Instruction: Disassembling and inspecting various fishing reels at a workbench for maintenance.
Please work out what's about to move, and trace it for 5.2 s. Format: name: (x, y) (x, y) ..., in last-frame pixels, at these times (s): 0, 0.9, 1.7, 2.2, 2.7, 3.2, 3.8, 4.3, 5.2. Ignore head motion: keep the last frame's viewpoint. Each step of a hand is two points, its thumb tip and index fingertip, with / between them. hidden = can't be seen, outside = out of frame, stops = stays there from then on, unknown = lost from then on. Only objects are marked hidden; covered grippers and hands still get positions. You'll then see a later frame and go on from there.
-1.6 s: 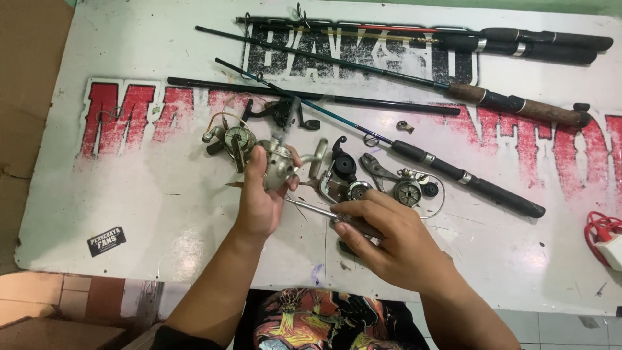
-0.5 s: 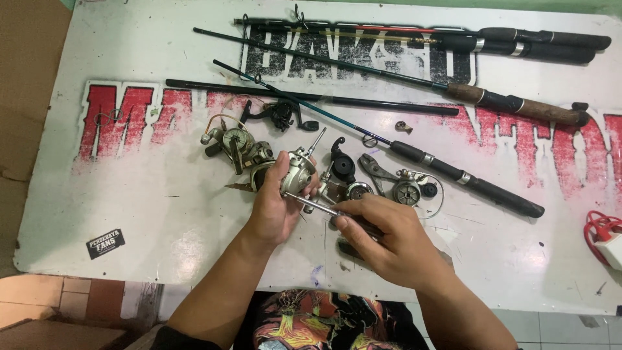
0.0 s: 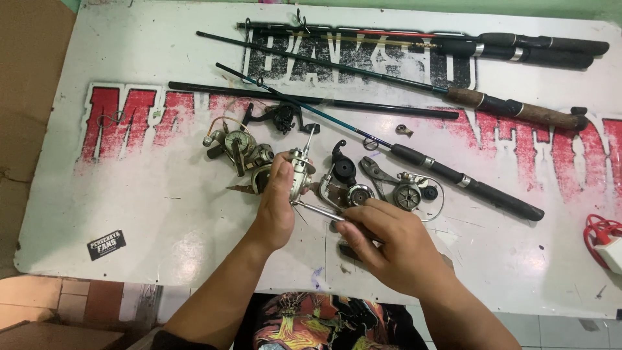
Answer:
screwdriver: (337, 218) (340, 216) (340, 218) (339, 217) (339, 219) (340, 218) (355, 204) (363, 198) (358, 191)
left hand: (282, 164)/(302, 165) (287, 168)/(301, 171) (287, 170)/(303, 174) (287, 171)/(301, 169) (286, 172)/(301, 173) (286, 173)/(300, 170) (295, 186)/(307, 165) (309, 178)/(294, 165) (262, 168)/(316, 156)
right hand: (341, 227)/(342, 219) (339, 235)/(346, 205) (346, 225)/(349, 218) (341, 230)/(345, 214) (343, 235)/(357, 217) (342, 229)/(357, 219) (358, 211)/(357, 201) (362, 206)/(367, 191) (354, 202)/(356, 184)

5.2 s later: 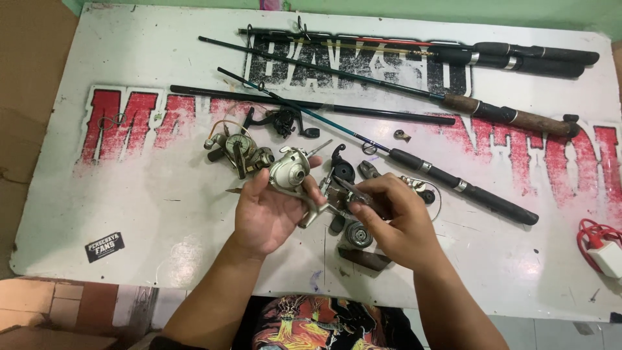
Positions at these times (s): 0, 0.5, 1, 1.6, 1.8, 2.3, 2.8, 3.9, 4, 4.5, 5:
silver reel body: (290, 174) (287, 187) (304, 187) (305, 187) (305, 183) (307, 180) (294, 189) (310, 220) (312, 223) (315, 219) (302, 203)
screwdriver: (358, 194) (358, 203) (394, 186) (398, 187) (392, 195) (384, 198) (375, 196) (349, 218) (350, 218) (350, 213) (359, 197)
left hand: (264, 171)/(316, 159) (258, 194)/(320, 163) (302, 203)/(302, 165) (304, 199)/(305, 167) (298, 194)/(298, 162) (304, 192)/(301, 157) (283, 189)/(290, 163) (308, 228)/(318, 201) (310, 235)/(320, 205) (311, 229)/(318, 197) (307, 212)/(307, 187)
right hand: (354, 205)/(355, 187) (326, 220)/(329, 204) (363, 203)/(372, 171) (366, 203)/(369, 182) (355, 218)/(362, 191) (355, 219)/(354, 203) (363, 214)/(351, 190) (328, 224)/(328, 216) (328, 229)/(330, 218) (328, 227)/(326, 207) (358, 217)/(356, 190)

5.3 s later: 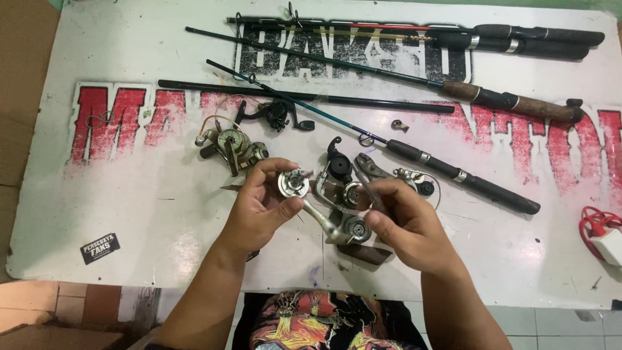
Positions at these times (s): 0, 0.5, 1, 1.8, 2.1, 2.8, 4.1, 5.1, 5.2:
silver reel body: (294, 187) (287, 181) (277, 175) (281, 178) (282, 179) (285, 183) (284, 189) (300, 194) (303, 196)
screwdriver: (370, 192) (349, 198) (367, 191) (338, 199) (338, 199) (336, 200) (337, 208) (342, 195) (340, 196)
left hand: (301, 201)/(294, 170) (280, 192)/(283, 161) (282, 183)/(263, 162) (299, 194)/(281, 159) (301, 195)/(284, 161) (308, 192)/(295, 166) (312, 200)/(293, 165) (290, 195)/(307, 164) (295, 198)/(311, 169)
right hand: (368, 215)/(362, 193) (365, 213)/(346, 193) (376, 203)/(372, 184) (349, 209)/(340, 197) (350, 208)/(342, 197) (344, 202)/(337, 203) (334, 219)/(346, 214) (337, 209)/(334, 194) (335, 214)/(331, 198)

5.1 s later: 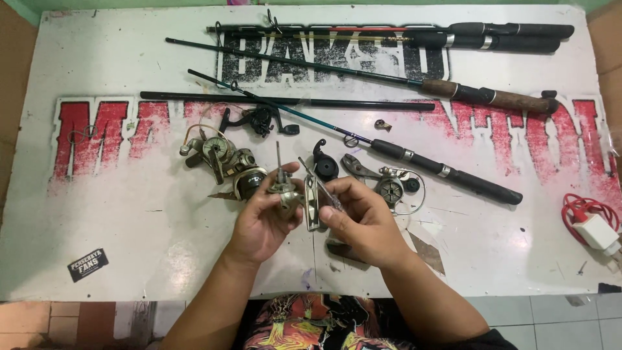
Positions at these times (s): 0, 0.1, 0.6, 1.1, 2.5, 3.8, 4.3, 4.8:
silver reel body: (288, 195) (290, 197) (291, 200) (296, 198) (302, 177) (291, 183) (304, 165) (291, 167)
screwdriver: (328, 194) (325, 195) (332, 191) (362, 170) (345, 208) (334, 200) (349, 181) (327, 163)
left hand: (277, 197)/(293, 166) (283, 200)/(298, 171) (280, 203)/(293, 166) (288, 212)/(290, 160) (291, 192)/(287, 156) (284, 201)/(284, 161) (299, 187)/(283, 161) (273, 200)/(248, 174)
right hand: (323, 209)/(320, 194) (321, 213)/(317, 198) (332, 210)/(327, 194) (363, 190)/(352, 173) (329, 233)/(334, 212) (332, 217)/(331, 201) (327, 204)/(332, 186) (310, 178)/(316, 174)

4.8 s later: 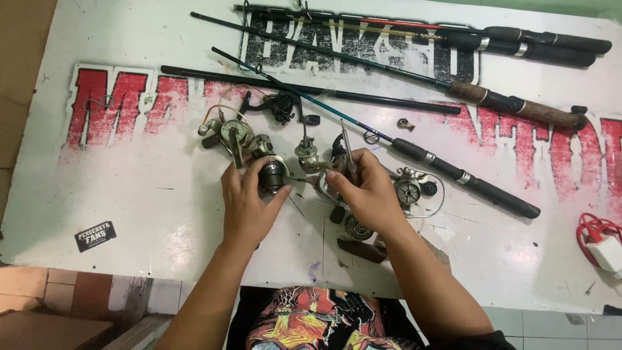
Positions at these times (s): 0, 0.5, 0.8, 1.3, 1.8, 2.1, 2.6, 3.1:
screwdriver: (350, 158) (370, 153) (379, 164) (377, 175) (370, 186) (386, 186) (390, 183) (387, 195)
silver crank handle with dark knob: (324, 192) (324, 192) (324, 192) (336, 201) (332, 197) (327, 200) (324, 202) (328, 198)
left hand: (288, 190)/(266, 162) (286, 191)/(264, 154) (290, 195)/(273, 163) (333, 205)/(340, 192) (323, 212)/(335, 206) (319, 207)/(326, 198) (307, 196)/(306, 191) (314, 194)/(313, 182)
right hand: (331, 172)/(337, 169) (356, 166)/(370, 147) (365, 180)/(382, 169) (370, 204)/(376, 175) (364, 212)/(370, 179) (370, 200)/(378, 175) (365, 200)/(364, 183) (356, 209)/(360, 200)

